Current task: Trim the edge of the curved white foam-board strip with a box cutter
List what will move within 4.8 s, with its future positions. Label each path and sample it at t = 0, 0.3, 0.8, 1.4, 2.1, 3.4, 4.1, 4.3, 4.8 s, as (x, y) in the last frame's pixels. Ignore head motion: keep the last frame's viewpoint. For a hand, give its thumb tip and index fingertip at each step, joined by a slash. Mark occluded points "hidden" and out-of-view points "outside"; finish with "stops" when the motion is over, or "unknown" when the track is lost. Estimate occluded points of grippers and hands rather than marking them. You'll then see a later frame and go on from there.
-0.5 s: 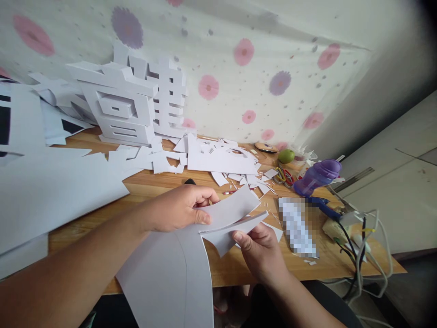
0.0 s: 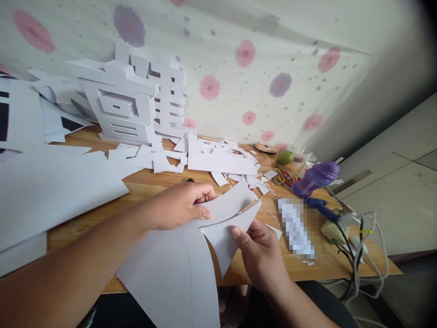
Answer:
large curved white foam-board piece: (184, 257) (185, 259) (185, 262) outside outside (212, 240) (208, 243) stops
triangular white foam-board offcut: (227, 237) (226, 244) (230, 250) outside (211, 229) (166, 207) stops
black box cutter: (190, 180) (190, 180) (190, 180) (190, 180) (190, 180) (274, 209) (249, 211) (250, 211) (245, 212)
left hand: (211, 213)/(209, 210) (212, 213)/(207, 209) (213, 215)/(205, 210) (227, 282)/(202, 286) (172, 270)/(162, 274) (231, 190)/(232, 197) (231, 192)/(239, 189) (232, 194)/(239, 196) (229, 190)/(236, 191)
right hand: (232, 228)/(225, 224) (232, 229)/(226, 219) (239, 236)/(229, 233) (257, 291)/(240, 280) (219, 204)/(213, 201) (277, 210)/(263, 218) (251, 217)/(250, 228) (252, 215)/(249, 226) (247, 219)/(244, 226)

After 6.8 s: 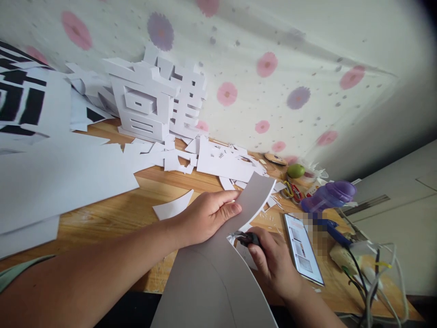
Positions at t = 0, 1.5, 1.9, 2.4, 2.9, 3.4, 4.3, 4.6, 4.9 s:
large curved white foam-board piece: hidden (213, 266) (211, 267) (209, 270) (211, 269) (213, 262) (223, 267) (229, 261) (231, 273)
black box cutter: (249, 239) (249, 243) (250, 244) (250, 247) (251, 247) (263, 243) (272, 227) (285, 220) (285, 236)
right hand: (250, 245)/(245, 240) (250, 251)/(245, 247) (249, 251)/(244, 246) (248, 254)/(244, 249) (252, 255)/(250, 253) (263, 251)/(255, 244) (241, 246)/(244, 234) (250, 237)/(250, 227) (252, 245)/(252, 236)

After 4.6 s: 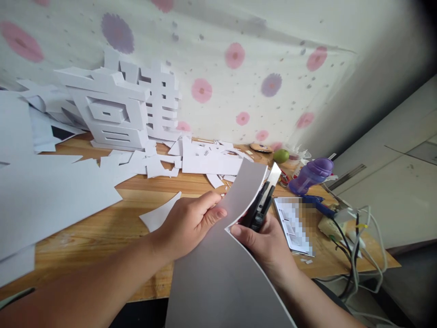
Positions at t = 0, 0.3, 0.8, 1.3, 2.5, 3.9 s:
large curved white foam-board piece: (213, 255) (212, 266) (205, 253) (202, 259) (198, 265) (196, 267)
black box cutter: (262, 206) (261, 220) (274, 233) (234, 246) (240, 242) (240, 242)
left hand: (226, 209)/(221, 215) (227, 217)/(216, 227) (218, 203)/(209, 214) (218, 208)/(212, 218) (215, 211)/(208, 223) (221, 214)/(211, 224)
right hand: (229, 228)/(232, 219) (229, 236)/(233, 226) (246, 244)/(244, 229) (234, 261)/(225, 243) (238, 250)/(235, 238) (233, 252)/(233, 250)

